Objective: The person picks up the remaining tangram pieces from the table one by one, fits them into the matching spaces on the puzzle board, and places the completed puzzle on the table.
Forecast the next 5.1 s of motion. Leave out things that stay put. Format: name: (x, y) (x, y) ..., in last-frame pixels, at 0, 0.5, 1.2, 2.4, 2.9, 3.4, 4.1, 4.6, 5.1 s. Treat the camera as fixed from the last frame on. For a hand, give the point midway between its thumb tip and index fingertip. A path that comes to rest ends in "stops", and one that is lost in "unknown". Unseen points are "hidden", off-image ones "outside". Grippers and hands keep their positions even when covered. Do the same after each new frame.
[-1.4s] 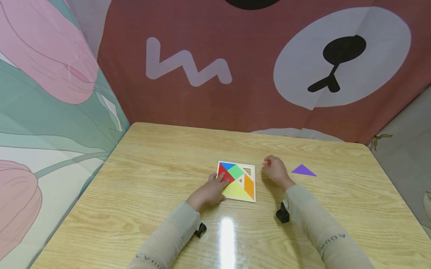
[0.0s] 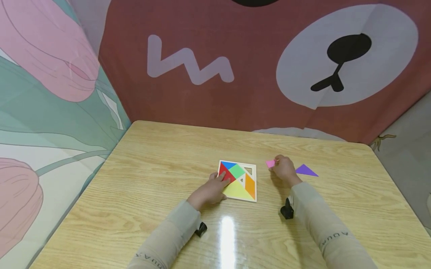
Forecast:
small pink triangle tangram piece: (271, 164) (271, 163) (272, 163) (271, 164) (265, 165) (261, 166) (257, 169) (255, 170) (251, 172)
right hand: (275, 164) (275, 164) (276, 164) (278, 162) (271, 163) (267, 164) (263, 167) (260, 168) (257, 169)

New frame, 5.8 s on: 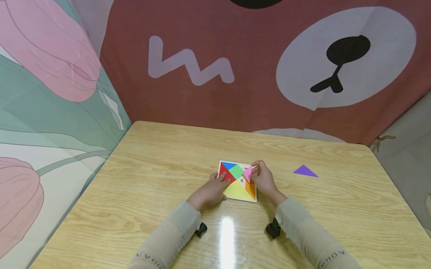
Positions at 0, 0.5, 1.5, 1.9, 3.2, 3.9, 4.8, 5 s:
small pink triangle tangram piece: (248, 173) (246, 174) (243, 175) (242, 176) stops
right hand: (253, 172) (251, 172) (248, 173) (247, 173) (245, 175) stops

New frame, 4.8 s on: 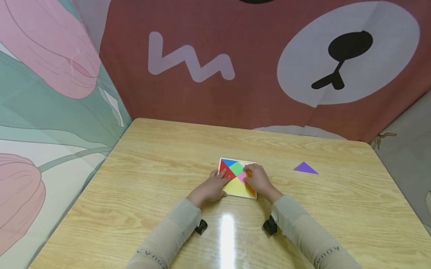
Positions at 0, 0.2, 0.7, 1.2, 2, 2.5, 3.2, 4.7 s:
right hand: (246, 175) (245, 175) (248, 172) (254, 172) (268, 171) (275, 171) (281, 170) (299, 167)

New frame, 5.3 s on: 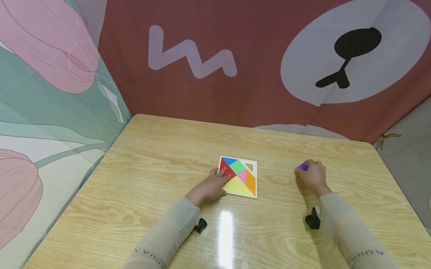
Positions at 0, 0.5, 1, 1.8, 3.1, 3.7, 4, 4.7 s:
purple triangle tangram piece: (304, 167) (304, 166) (304, 166) (304, 167) (304, 171) (297, 169) (293, 169) (284, 169)
right hand: (304, 166) (305, 165) (306, 166) (309, 167) (313, 167) (305, 166) (301, 167) (292, 166)

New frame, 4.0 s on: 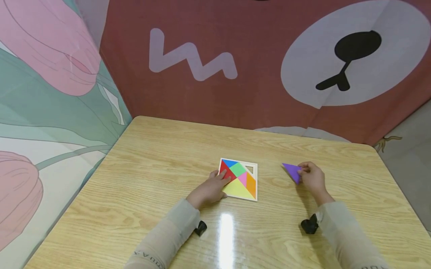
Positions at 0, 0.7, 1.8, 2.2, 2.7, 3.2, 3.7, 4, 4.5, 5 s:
purple triangle tangram piece: (294, 171) (284, 171) (277, 171) (273, 171) (270, 170) (267, 171) (264, 171) (263, 171) (259, 170) (257, 169)
right hand: (302, 169) (293, 169) (284, 169) (281, 169) (278, 169) (275, 169) (272, 169) (271, 169) (267, 168) (264, 168)

